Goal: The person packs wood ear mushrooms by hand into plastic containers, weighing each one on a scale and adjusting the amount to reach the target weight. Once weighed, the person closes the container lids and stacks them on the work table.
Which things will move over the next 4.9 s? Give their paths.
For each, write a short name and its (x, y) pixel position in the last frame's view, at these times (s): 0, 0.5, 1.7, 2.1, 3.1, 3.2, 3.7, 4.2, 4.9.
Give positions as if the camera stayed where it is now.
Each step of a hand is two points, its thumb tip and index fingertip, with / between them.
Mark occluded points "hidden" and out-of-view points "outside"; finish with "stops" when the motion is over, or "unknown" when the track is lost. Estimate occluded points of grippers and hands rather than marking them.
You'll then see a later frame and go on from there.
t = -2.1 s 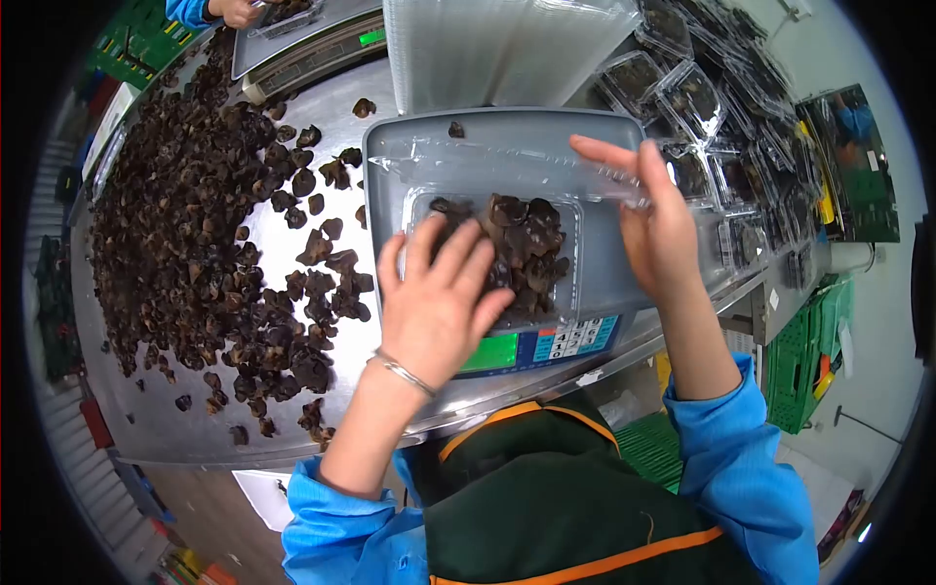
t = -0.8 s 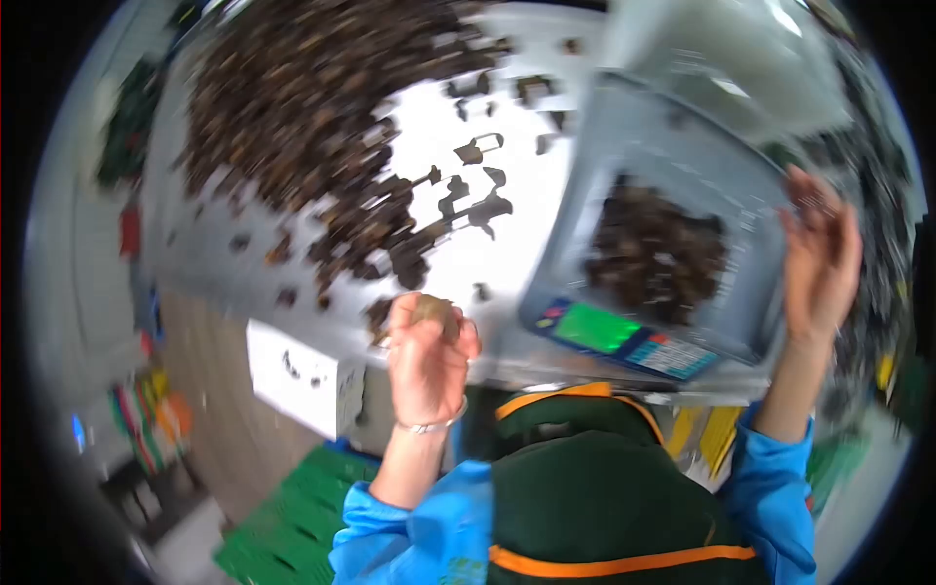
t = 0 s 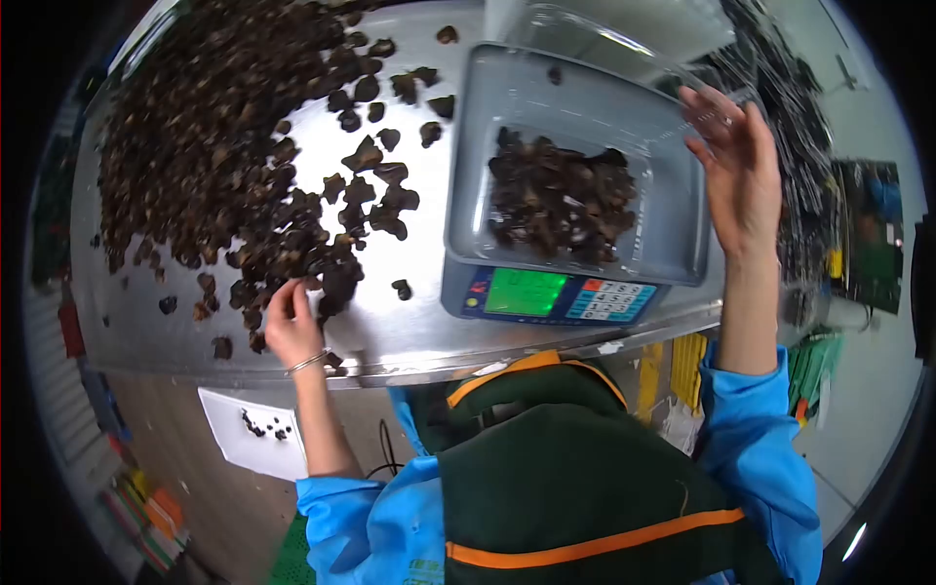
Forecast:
clear plastic clamshell container: (567, 190) (589, 185) (562, 188) (562, 188) (562, 188) (576, 189) (575, 191) (785, 179) hidden
large dark mushroom piece: hidden (368, 243) (462, 182) (501, 193) (611, 172) (611, 172) hidden hidden hidden
left hand: (306, 285)/(299, 277) (400, 246)/(381, 220) (468, 179)/(469, 177) (509, 190)/(496, 183) (394, 223)/(331, 160) (405, 181)/(376, 137) (525, 244)/(521, 257) (649, 3)/outside (701, 254)/(717, 208)
right hand: (754, 109)/(705, 88) (750, 116)/(698, 100) (594, 187)/(585, 182) (586, 194)/(591, 187) (693, 91)/(670, 94) (708, 80)/(677, 81) (672, 261)/(673, 250) (801, 198)/(787, 184) (730, 202)/(730, 173)

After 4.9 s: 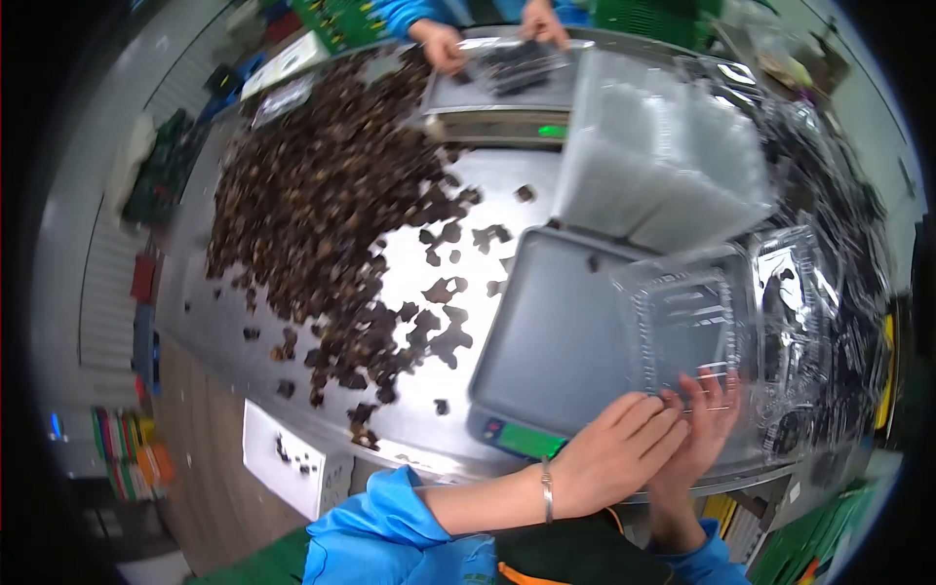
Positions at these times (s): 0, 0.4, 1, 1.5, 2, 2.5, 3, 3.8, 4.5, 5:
clear plastic clamshell container: (687, 329) (656, 366) hidden hidden (637, 369) (638, 370) (631, 367) (600, 372) (581, 362) (559, 374)
handful of wood ear mushrooms: hidden hidden (329, 275) (337, 253) (618, 369) (630, 375) (619, 370) (596, 376) (578, 367) (555, 382)
left hand: (640, 452)/(665, 417) (376, 397)/(329, 366) (335, 316)/(299, 274) (329, 295)/(314, 226) (600, 416)/(618, 335) (580, 292)/(598, 262) (581, 273)/(587, 259) (531, 431)/(528, 419) (519, 388)/(500, 369) (374, 343)/(393, 346)
right hand: (701, 404)/(722, 369) (695, 406)/(717, 386) (326, 237)/(358, 240) (342, 206)/(338, 229) (643, 362)/(644, 347) (656, 415)/(679, 387) (686, 405)/(728, 372) (644, 424)/(677, 380) (599, 457)/(601, 446) (653, 423)/(667, 399)

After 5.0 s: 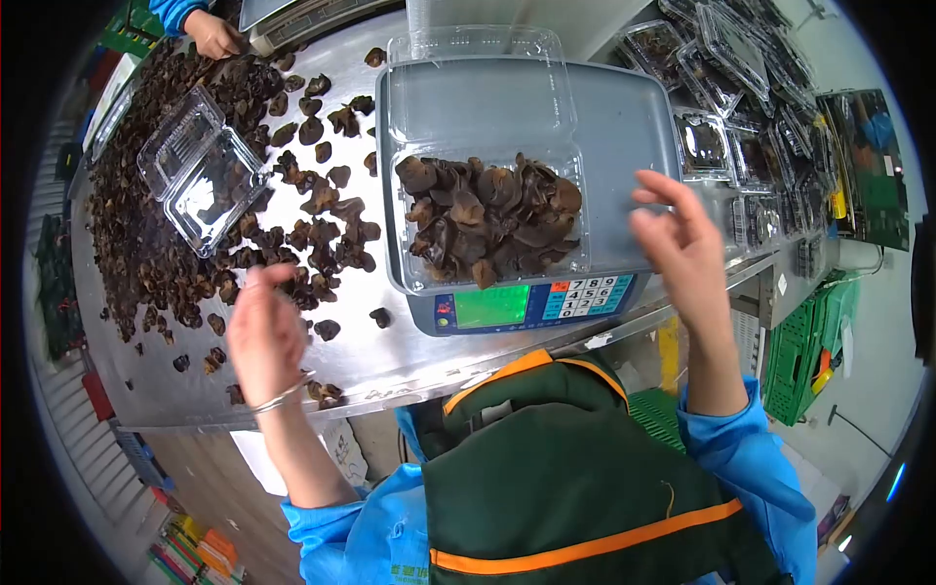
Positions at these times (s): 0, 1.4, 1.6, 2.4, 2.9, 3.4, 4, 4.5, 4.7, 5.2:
clear plastic clamshell container: (490, 205) (495, 218) (499, 216) (492, 194) (492, 194) (595, 181) (760, 147) (748, 142) stops
clear plastic clamshell container: hidden hidden hidden hidden hidden hidden hidden outside (596, 125) (566, 177)
empty clear clamshell container: (202, 170) (202, 170) (202, 170) (202, 170) (202, 170) (202, 170) (202, 170) (202, 170) (202, 170) (195, 147)
handful of wood ear mushrooms: (490, 216) (497, 219) (499, 218) (510, 197) (510, 197) (591, 185) (763, 147) (793, 19) hidden hidden
left hand: (258, 277)/(282, 270) (388, 263)/(390, 253) (414, 279)/(407, 262) (444, 206)/(422, 158) (413, 294)/(401, 261) (481, 250)/(480, 257) outside outside (643, 235)/(656, 172) (134, 203)/(138, 198)
right hand: (635, 219)/(636, 187) (593, 246)/(607, 209) (589, 273)/(591, 254) (652, 167)/(630, 148) (629, 150)/(620, 134) (650, 263)/(649, 225) (760, 185)/(745, 179) (723, 187)/(725, 135) (668, 161)/(663, 130) (657, 150)/(667, 110)

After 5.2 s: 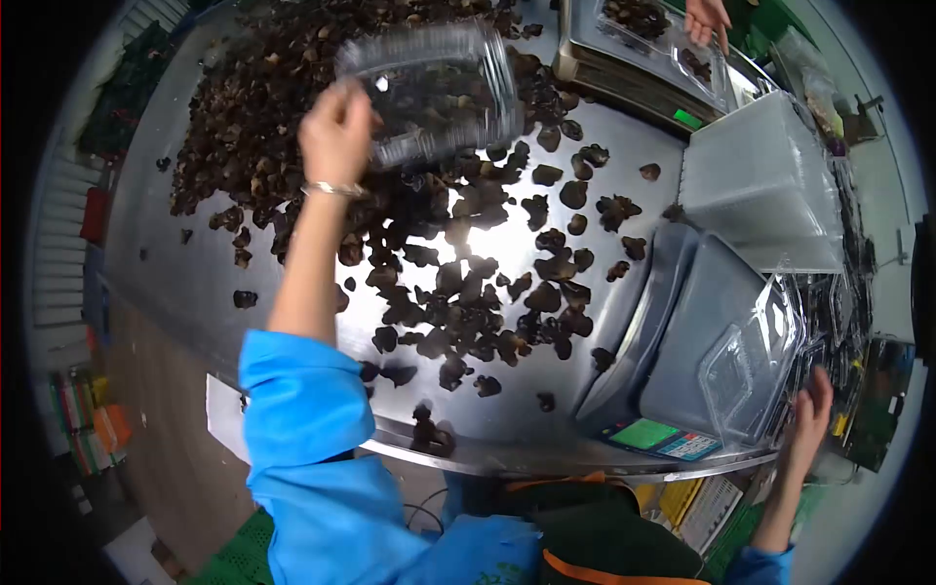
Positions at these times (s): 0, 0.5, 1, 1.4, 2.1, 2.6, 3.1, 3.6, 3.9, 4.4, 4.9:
clear plastic clamshell container: (749, 366) (749, 366) (749, 366) (749, 366) (749, 366) (749, 366) (749, 366) (735, 377) (731, 384) stops
empty clear clamshell container: (429, 95) outside outside outside outside outside outside outside outside outside hidden
handful of wood ear mushrooms: hidden hidden hidden hidden (430, 268) (574, 281) (761, 385) (736, 388) (727, 391) stops
left hand: (362, 97)/(362, 94) (246, 134)/(223, 138) (406, 321)/(411, 305) (440, 383)/(405, 335) (420, 293)/(378, 234) (581, 345)/(564, 229) (749, 400)/(770, 343) (707, 394)/(712, 352) (596, 437)/(599, 410) (537, 435)/(527, 427) (346, 501)/(364, 501)
right hand: (804, 392)/(815, 368) (511, 111)/(515, 81) (486, 208)/(473, 193) (545, 234)/(569, 203) (448, 208)/(476, 208) (644, 266)/(606, 247) (774, 401)/(771, 369) (756, 419)/(772, 390) (783, 417)/(789, 400) (790, 428)/(791, 415) (541, 540)/(534, 532)

